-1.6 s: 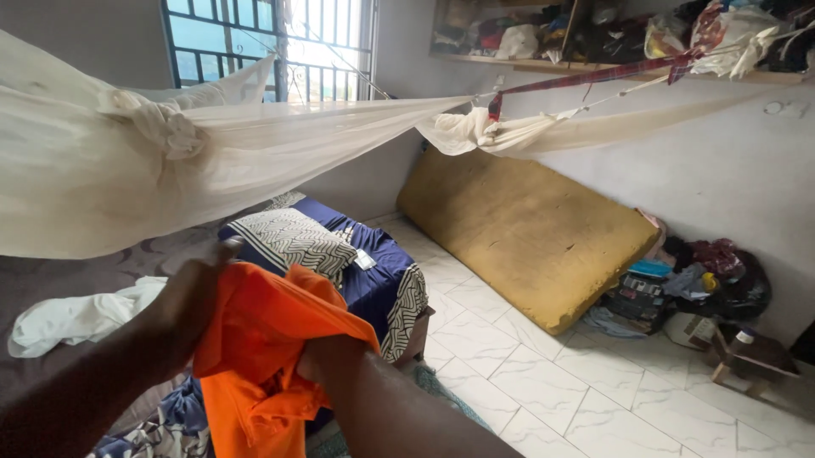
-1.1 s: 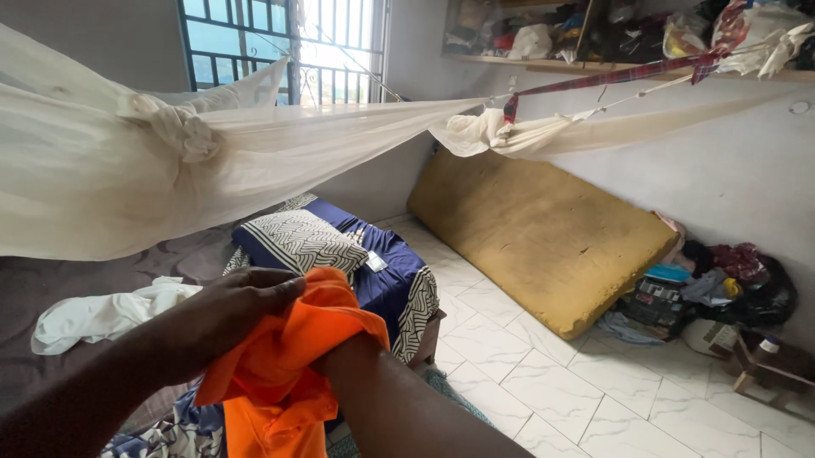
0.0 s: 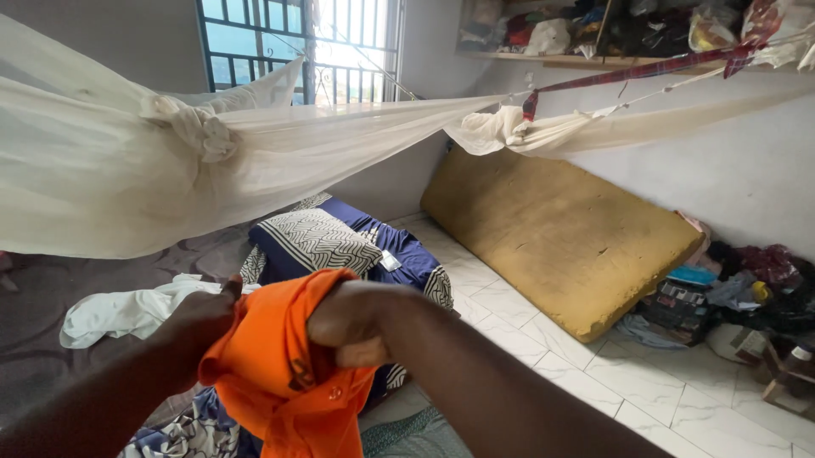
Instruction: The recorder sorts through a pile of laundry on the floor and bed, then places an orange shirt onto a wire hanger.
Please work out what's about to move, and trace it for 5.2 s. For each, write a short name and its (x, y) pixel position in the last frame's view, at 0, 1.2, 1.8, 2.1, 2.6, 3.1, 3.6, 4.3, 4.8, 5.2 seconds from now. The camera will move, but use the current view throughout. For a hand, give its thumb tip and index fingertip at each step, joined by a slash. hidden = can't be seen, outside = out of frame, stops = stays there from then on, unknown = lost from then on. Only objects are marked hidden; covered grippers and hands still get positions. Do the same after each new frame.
orange polo shirt: (290, 366) (333, 354) (337, 352) (336, 372) (313, 376) (284, 372) (253, 387) (284, 401) (291, 413) (288, 397)
left hand: (273, 252)/(291, 296) (314, 317)/(316, 345) (261, 350)/(277, 357) (244, 349)/(281, 327) (237, 309)/(272, 290) (222, 287)/(257, 279) (232, 280)/(248, 290) (322, 292)/(324, 305) (355, 333)/(352, 326) (325, 321)/(311, 301)
right hand: (411, 306)/(401, 308) (340, 254)/(325, 261) (404, 273)/(370, 274) (412, 306)/(371, 316) (382, 319)/(353, 324) (318, 345)/(291, 348) (349, 369)/(346, 370) (304, 376)/(292, 372) (365, 403)/(350, 402) (420, 442)/(403, 444)

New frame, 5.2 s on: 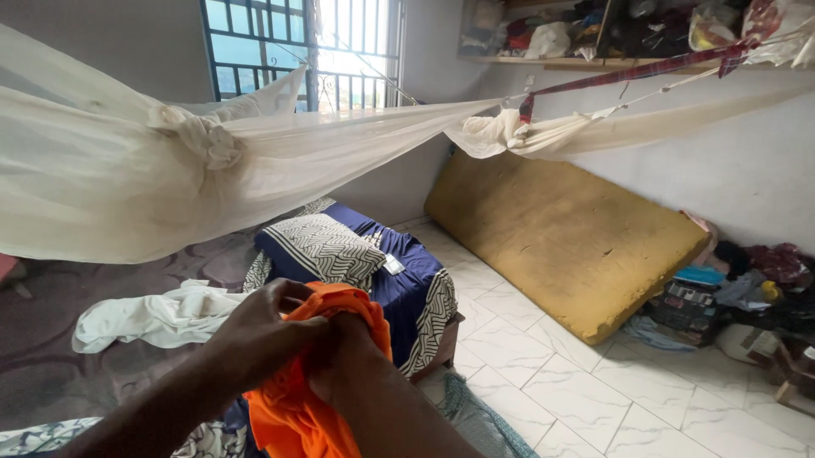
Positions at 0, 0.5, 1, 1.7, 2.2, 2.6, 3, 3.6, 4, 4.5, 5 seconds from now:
orange polo shirt: (290, 392) (301, 392) (307, 405) (309, 382) (298, 367) (314, 372) (298, 380) (309, 404) (329, 375) (326, 397) (295, 408)
left hand: (325, 316)/(312, 297) (316, 331)/(320, 337) (343, 319)/(354, 315) (330, 309)/(311, 322) (231, 297)/(256, 310) (243, 308)/(277, 311) (260, 307)/(284, 312) (303, 300)/(332, 310) (330, 399)/(329, 329) (311, 315)/(328, 315) (312, 309)/(319, 337)
right hand: (422, 437)/(405, 440) (421, 328)/(407, 331) (457, 317)/(451, 320) (373, 311)/(382, 311) (355, 276)/(336, 281) (402, 274)/(397, 275) (416, 283)/(419, 281) (295, 334)/(315, 312) (348, 284)/(345, 281) (337, 288)/(371, 277) (309, 339)/(318, 332)

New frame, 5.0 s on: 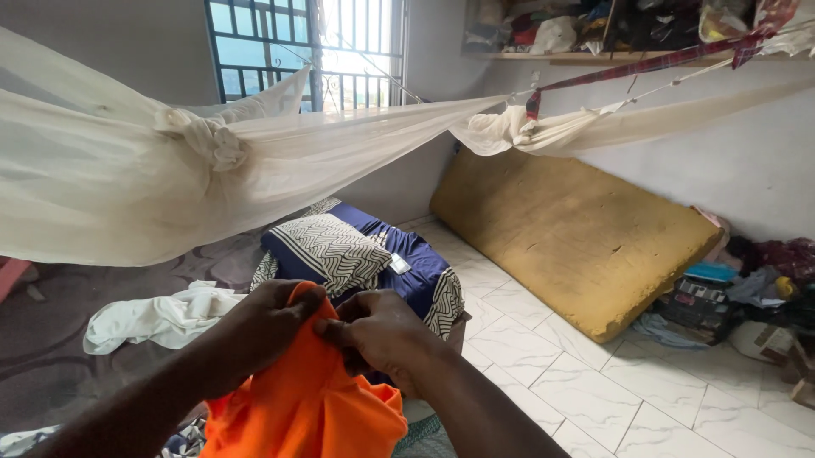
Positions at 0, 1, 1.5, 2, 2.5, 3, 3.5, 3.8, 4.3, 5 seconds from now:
orange polo shirt: (303, 392) (285, 376) (301, 378) (296, 372) (293, 361) (291, 391) (277, 383) (292, 377) (296, 378) (268, 387)
left hand: (318, 299)/(326, 325) (318, 281)/(322, 307) (304, 290)/(311, 306) (296, 292)/(309, 300) (301, 314)/(319, 313) (266, 319)/(264, 340) (287, 314)/(316, 306) (271, 306)/(299, 304) (295, 348)/(290, 333) (273, 323)/(302, 290)
right hand: (315, 326)/(324, 320) (337, 310)/(336, 320) (338, 321)/(340, 329) (383, 342)/(386, 349) (405, 370)/(408, 376) (372, 309)/(381, 318) (301, 317)/(299, 344) (287, 301)/(299, 304) (303, 251)/(305, 263) (277, 314)/(295, 302)

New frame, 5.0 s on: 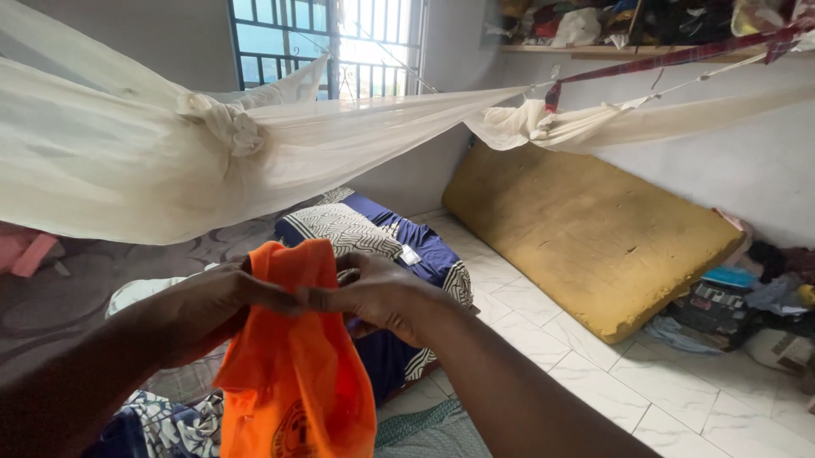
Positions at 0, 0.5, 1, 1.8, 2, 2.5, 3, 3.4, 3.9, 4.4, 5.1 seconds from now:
orange polo shirt: (295, 363) (313, 360) (297, 360) (312, 357) (322, 358) (325, 355) (312, 353) (307, 366) (276, 384) (272, 396) (270, 381)
left hand: (301, 302)/(328, 272) (286, 306)/(318, 273) (253, 326)/(275, 306) (235, 354)/(252, 342) (247, 356)/(262, 347) (244, 355)/(255, 354) (260, 260)/(271, 272) (261, 265)/(273, 282) (263, 308)/(285, 308) (247, 341)/(219, 295) (170, 313)/(192, 296)
right hand: (305, 293)/(321, 284) (360, 270)/(361, 266) (334, 297)/(317, 306) (347, 290)/(319, 307) (348, 287)/(315, 307) (352, 292)/(338, 303) (418, 286)/(410, 285) (427, 290)/(439, 287) (292, 316)/(301, 292) (289, 262)/(267, 271) (306, 309)/(319, 284)

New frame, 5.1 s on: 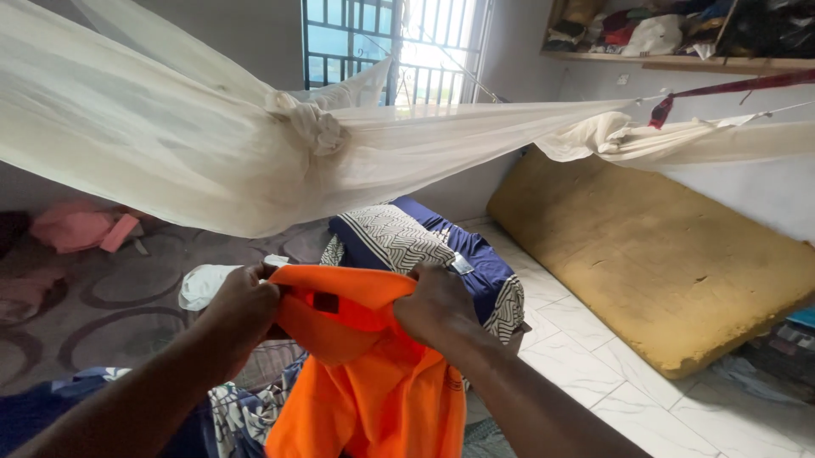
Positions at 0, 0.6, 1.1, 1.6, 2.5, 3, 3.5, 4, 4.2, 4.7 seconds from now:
orange polo shirt: (367, 369) (328, 347) (310, 316) (320, 301) (320, 327) (303, 282) (302, 357) (249, 391) (242, 384) (171, 449)
left hand: (281, 295)/(297, 281) (256, 234)/(260, 248) (256, 279)/(269, 278) (245, 258)/(247, 251) (262, 288)/(266, 271) (241, 231)/(229, 215) (245, 321)/(262, 305) (216, 347)/(214, 350) (190, 343)/(200, 345) (172, 392)/(191, 395)
right hand: (404, 303)/(412, 280) (370, 264)/(378, 258) (394, 211)/(404, 228) (405, 189)/(407, 201) (307, 261)/(329, 267) (309, 233)/(302, 214) (324, 320)/(326, 312) (252, 345)/(263, 326) (232, 352)/(241, 335) (184, 396)/(206, 374)

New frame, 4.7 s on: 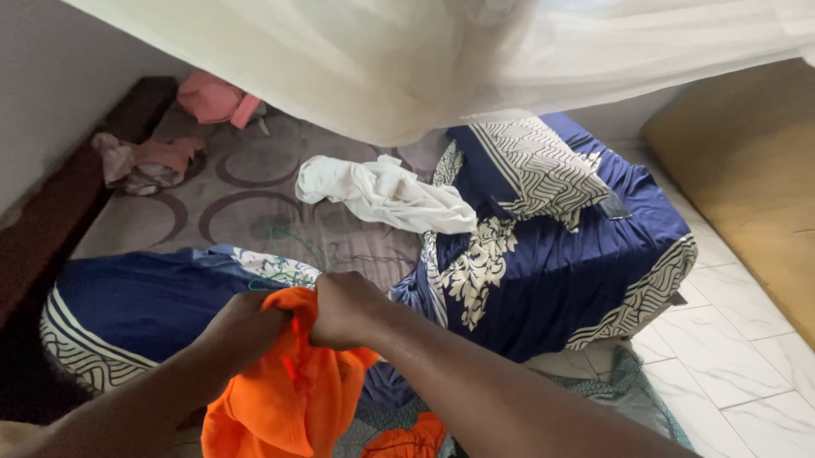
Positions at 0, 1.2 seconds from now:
orange polo shirt: (287, 388) (320, 316)
left hand: (289, 320)/(308, 323) (305, 263)/(315, 261)
right hand: (300, 338)/(324, 309) (343, 293)/(351, 289)

